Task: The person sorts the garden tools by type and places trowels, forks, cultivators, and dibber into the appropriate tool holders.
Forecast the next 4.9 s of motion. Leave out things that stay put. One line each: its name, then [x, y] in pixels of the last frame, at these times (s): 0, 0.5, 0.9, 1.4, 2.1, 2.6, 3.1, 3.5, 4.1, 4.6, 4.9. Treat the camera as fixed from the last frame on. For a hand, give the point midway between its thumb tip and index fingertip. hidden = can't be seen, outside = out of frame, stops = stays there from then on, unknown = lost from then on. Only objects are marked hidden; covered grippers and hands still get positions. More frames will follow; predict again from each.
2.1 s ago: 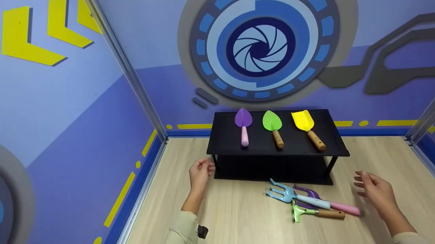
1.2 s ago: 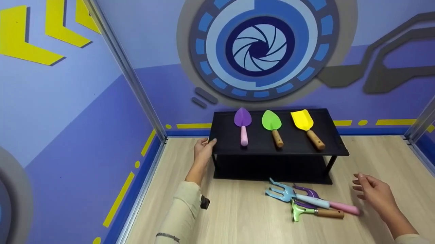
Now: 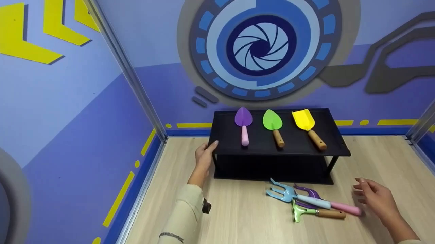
right hand: [360, 181] [365, 179] [372, 179] [369, 181] [371, 180] [368, 181] [365, 181] [361, 183] [337, 191] [324, 196] [317, 201]

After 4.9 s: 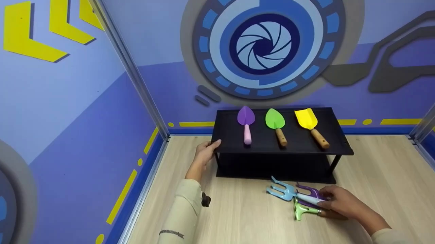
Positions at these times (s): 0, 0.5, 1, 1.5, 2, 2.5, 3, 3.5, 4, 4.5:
light blue garden fork: [298, 196] [299, 195] [299, 195] [299, 196] [300, 196] [300, 193] [307, 182] [310, 177] [312, 173] [311, 173]
right hand: [319, 200] [319, 201] [316, 200] [310, 202] [311, 203] [312, 200] [317, 192] [320, 188] [319, 183] [317, 181]

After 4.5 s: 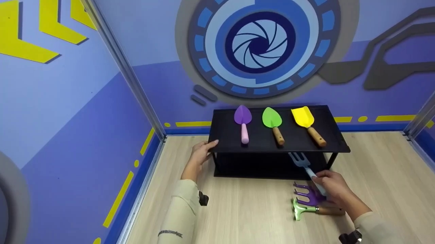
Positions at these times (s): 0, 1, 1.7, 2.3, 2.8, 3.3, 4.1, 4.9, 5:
light blue garden fork: [309, 171] [307, 170] [301, 170] [302, 169] [306, 167] [307, 166] [305, 162] [303, 159] [302, 159]
right hand: [314, 178] [312, 178] [305, 179] [307, 182] [309, 181] [312, 180] [308, 182] stops

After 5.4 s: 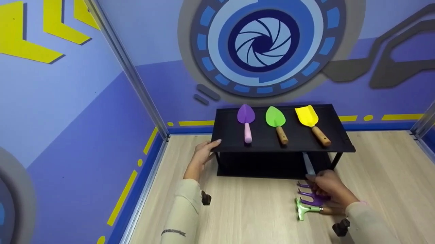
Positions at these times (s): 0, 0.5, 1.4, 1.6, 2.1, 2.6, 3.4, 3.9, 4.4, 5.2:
right hand: [310, 184] [311, 183] [332, 181] [338, 183] [343, 195] [348, 204] [351, 207] [350, 207] [353, 204] [348, 207]

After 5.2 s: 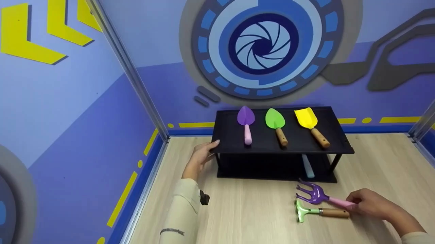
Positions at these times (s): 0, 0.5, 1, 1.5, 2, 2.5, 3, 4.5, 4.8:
purple cultivator with pink handle: [329, 199] [322, 188] [312, 183] [303, 181] [296, 178] [291, 177] [289, 176] stops
right hand: [348, 208] [339, 201] [326, 197] [316, 194] [307, 192] [302, 194] [300, 192] [299, 192] [299, 196]

